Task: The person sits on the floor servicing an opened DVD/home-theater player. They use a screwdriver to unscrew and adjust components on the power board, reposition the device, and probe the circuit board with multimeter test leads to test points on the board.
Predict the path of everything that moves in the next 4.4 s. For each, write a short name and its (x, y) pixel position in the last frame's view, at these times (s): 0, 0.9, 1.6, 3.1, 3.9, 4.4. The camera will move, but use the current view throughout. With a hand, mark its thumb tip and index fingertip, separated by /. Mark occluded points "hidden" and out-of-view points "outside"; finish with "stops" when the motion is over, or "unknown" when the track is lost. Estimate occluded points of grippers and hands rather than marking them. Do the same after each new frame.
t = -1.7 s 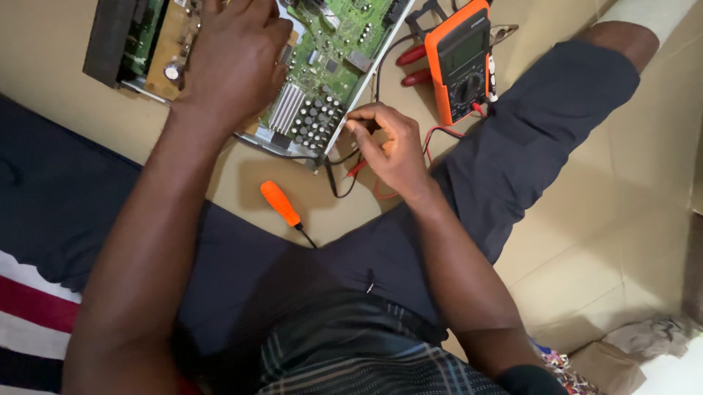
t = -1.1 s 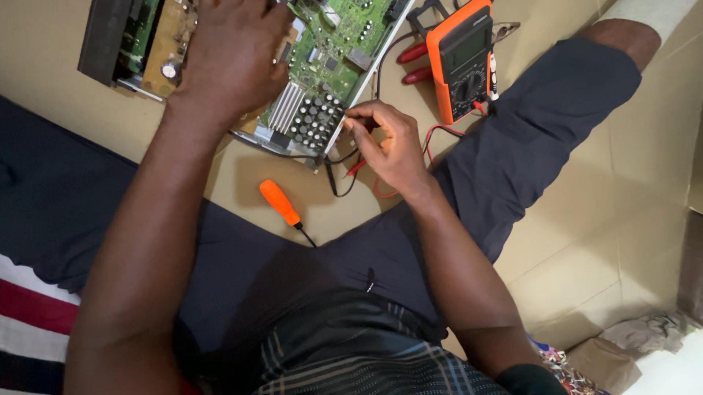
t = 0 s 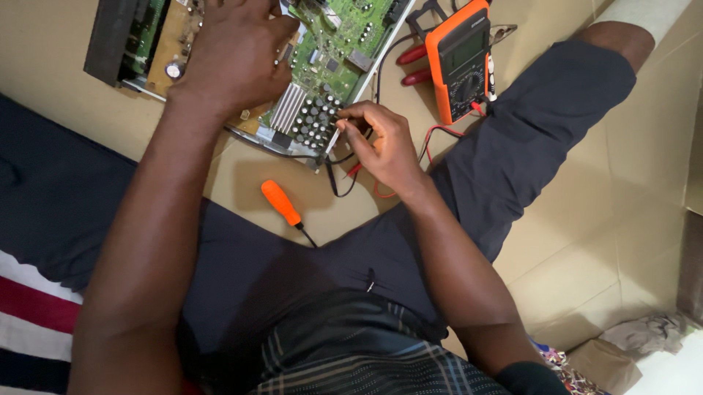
left hand: (277, 62)/(288, 33) (280, 60)/(278, 41) (278, 63)/(277, 42) (270, 58)/(278, 34) (222, 31)/outside (209, 107)/(175, 78)
right hand: (344, 126)/(343, 116) (333, 128)/(337, 116) (332, 115)/(354, 60) (364, 122)/(376, 124) (370, 108)/(373, 99) (381, 116)/(384, 105)

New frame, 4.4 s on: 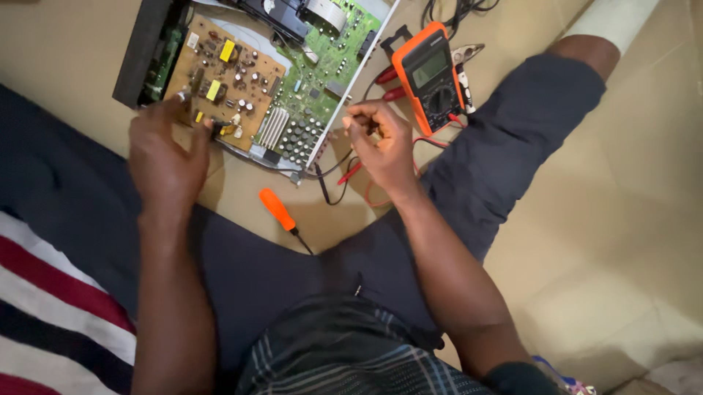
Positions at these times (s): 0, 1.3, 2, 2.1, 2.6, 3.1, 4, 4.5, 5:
opened DVD player: (264, 60) (264, 60) (264, 60) (264, 60) (255, 41) (262, 42) (271, 46) (268, 52) (260, 45)
left hand: (205, 118)/(179, 96) (199, 116)/(180, 87) (120, 106)/(82, 85) (118, 103)/(67, 77) (155, 105)/(97, 61) (164, 95)/(100, 56) (179, 97)/(108, 58) (172, 96)/(105, 53) (141, 124)/(81, 103)
right hand: (347, 122)/(350, 113) (370, 139)/(373, 134) (260, 100)/(261, 81) (217, 84)/(211, 46) (154, 70)/outside (155, 60)/outside (171, 79)/outside (358, 150)/(360, 147) (378, 180)/(378, 168)

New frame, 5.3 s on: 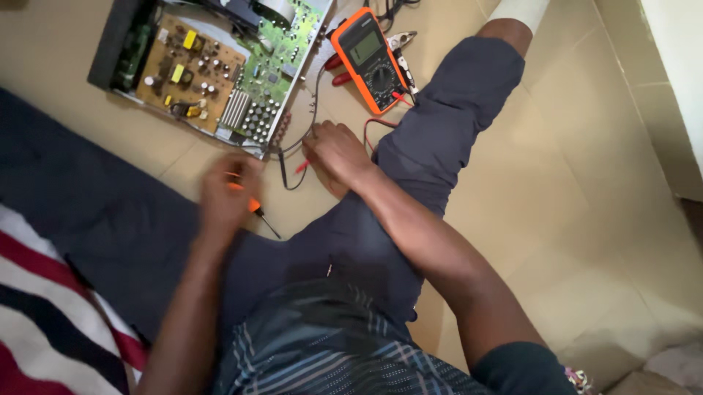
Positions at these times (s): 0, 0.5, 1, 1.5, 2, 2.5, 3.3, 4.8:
red multimeter probe: (304, 166) (307, 179) (324, 133) (337, 97) (311, 117) (310, 122) (298, 133) (304, 84)
black multimeter probe: (282, 169) (295, 206) (293, 205) (272, 156) (272, 144) (268, 150) (262, 155) (218, 98)
left hand: (250, 163)/(248, 162) (290, 176)/(280, 176) (300, 196)/(288, 182) (279, 144)/(278, 133) (260, 118)/(266, 111) (256, 119)/(261, 112) (253, 122)/(257, 122) (212, 80)/(211, 74)
right hand: (311, 153)/(304, 147) (314, 179)/(308, 168) (325, 145)/(317, 130) (337, 94)/(336, 84) (290, 109)/(295, 103) (288, 113)/(289, 109) (271, 127)/(267, 122) (280, 72)/(275, 64)

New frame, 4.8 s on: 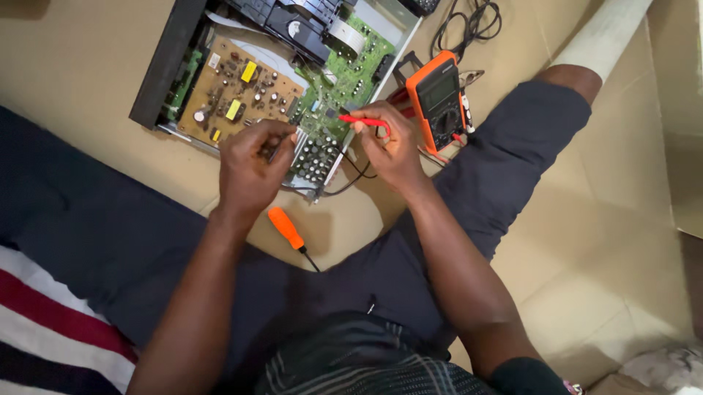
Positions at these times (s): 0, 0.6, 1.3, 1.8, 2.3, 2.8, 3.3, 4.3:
red multimeter probe: (364, 121) (358, 118) (346, 122) (338, 126) stops
black multimeter probe: (279, 140) (284, 133) (286, 125) (295, 123) stops
left hand: (292, 138)/(291, 130) (289, 144)/(295, 115) stops
right hand: (360, 125)/(355, 116) (355, 123)/(350, 114) (344, 125)/(345, 120) (334, 131)/(334, 123) stops

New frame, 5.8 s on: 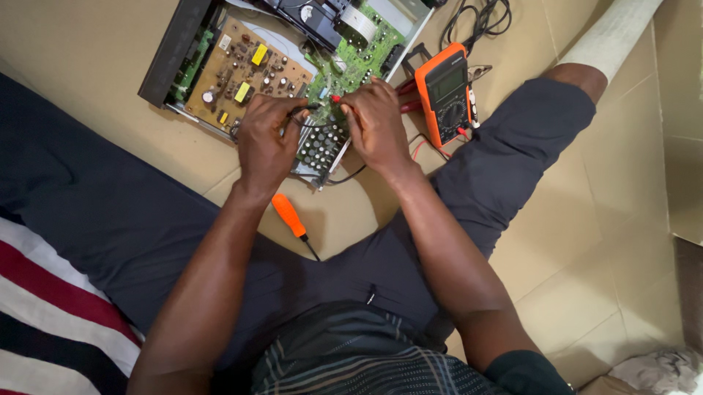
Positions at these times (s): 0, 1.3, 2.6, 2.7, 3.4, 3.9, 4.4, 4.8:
left hand: (303, 113)/(303, 98) (302, 112)/(303, 100) (315, 114)/(316, 104) stops
right hand: (343, 107)/(343, 102) (349, 111)/(349, 108) (353, 121)/(351, 112) stops

